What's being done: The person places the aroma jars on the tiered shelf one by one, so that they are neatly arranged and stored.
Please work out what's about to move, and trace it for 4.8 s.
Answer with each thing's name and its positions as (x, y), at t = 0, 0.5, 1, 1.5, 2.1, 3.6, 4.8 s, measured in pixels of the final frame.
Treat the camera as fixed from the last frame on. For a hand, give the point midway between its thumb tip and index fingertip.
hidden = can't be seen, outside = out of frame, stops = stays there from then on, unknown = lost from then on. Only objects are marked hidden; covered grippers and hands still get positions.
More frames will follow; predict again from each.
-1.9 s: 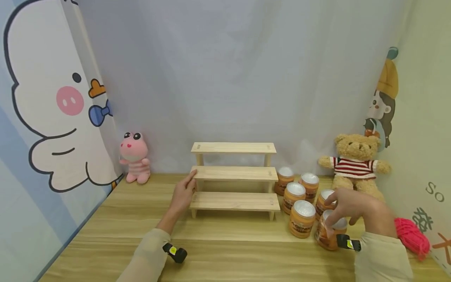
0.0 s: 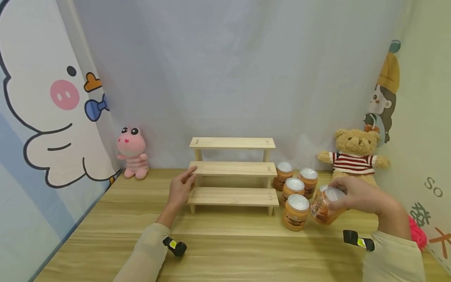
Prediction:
orange aroma jar with white lid: (327, 204) (326, 189) (294, 181) (242, 148) (215, 132) stops
right hand: (316, 195) (317, 175) (286, 170) (238, 138) (207, 128) (306, 170) (315, 188)

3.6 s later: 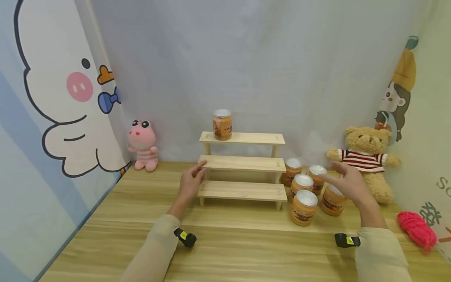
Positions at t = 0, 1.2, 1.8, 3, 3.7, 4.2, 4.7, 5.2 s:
orange aroma jar with white lid: (334, 200) (334, 196) (334, 196) (347, 178) (306, 168) (273, 161) (255, 158) (247, 157)
right hand: (315, 167) (323, 185) (325, 183) (339, 168) (297, 158) (264, 154) (246, 150) (239, 149)

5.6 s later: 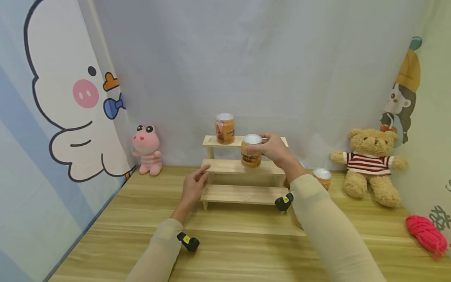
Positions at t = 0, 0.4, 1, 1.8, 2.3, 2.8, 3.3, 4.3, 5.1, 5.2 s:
orange aroma jar with white lid: (252, 150) (257, 137) (257, 132) stops
right hand: (247, 141) (251, 129) (253, 123) (253, 120) (267, 130) (295, 143) (315, 160) (313, 172) (310, 171) (309, 171)

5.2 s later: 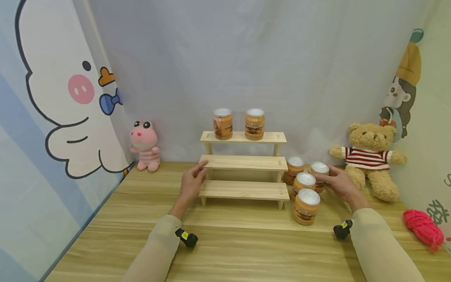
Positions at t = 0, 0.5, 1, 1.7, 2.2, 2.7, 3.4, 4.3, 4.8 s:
orange aroma jar with white lid: (318, 176) (317, 176) (317, 176) (327, 170) (325, 159) (302, 154) (263, 156) (234, 155) (226, 152)
right hand: (307, 167) (307, 167) (306, 167) (318, 159) (317, 147) (294, 145) (255, 148) (227, 148) (220, 145)

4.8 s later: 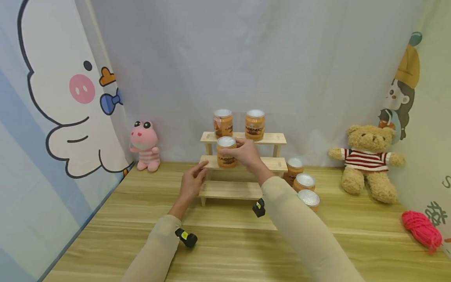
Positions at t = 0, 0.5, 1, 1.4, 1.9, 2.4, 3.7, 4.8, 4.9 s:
orange aroma jar with white lid: (309, 204) (309, 204) (309, 204) (309, 204) (309, 204) (309, 204) (303, 211) (302, 198) (300, 195)
right hand: (221, 145) (222, 142) (223, 144) (240, 152) (274, 159) (299, 176) (293, 200) (292, 187) (290, 184)

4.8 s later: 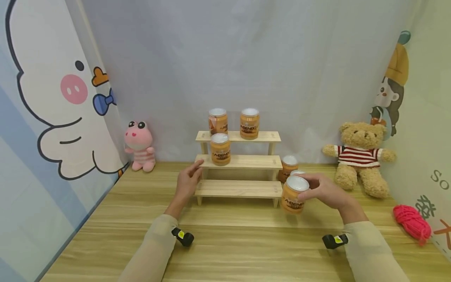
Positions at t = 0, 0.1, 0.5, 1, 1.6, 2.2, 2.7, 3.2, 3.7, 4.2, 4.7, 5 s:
orange aroma jar with white lid: (295, 194) (293, 191) (282, 182) (267, 165) (256, 157) (253, 154) (250, 153) stops
right hand: (287, 185) (285, 182) (277, 172) (261, 155) (250, 148) (247, 144) (246, 143) (246, 142) (246, 141) (255, 150) (271, 154) (281, 154)

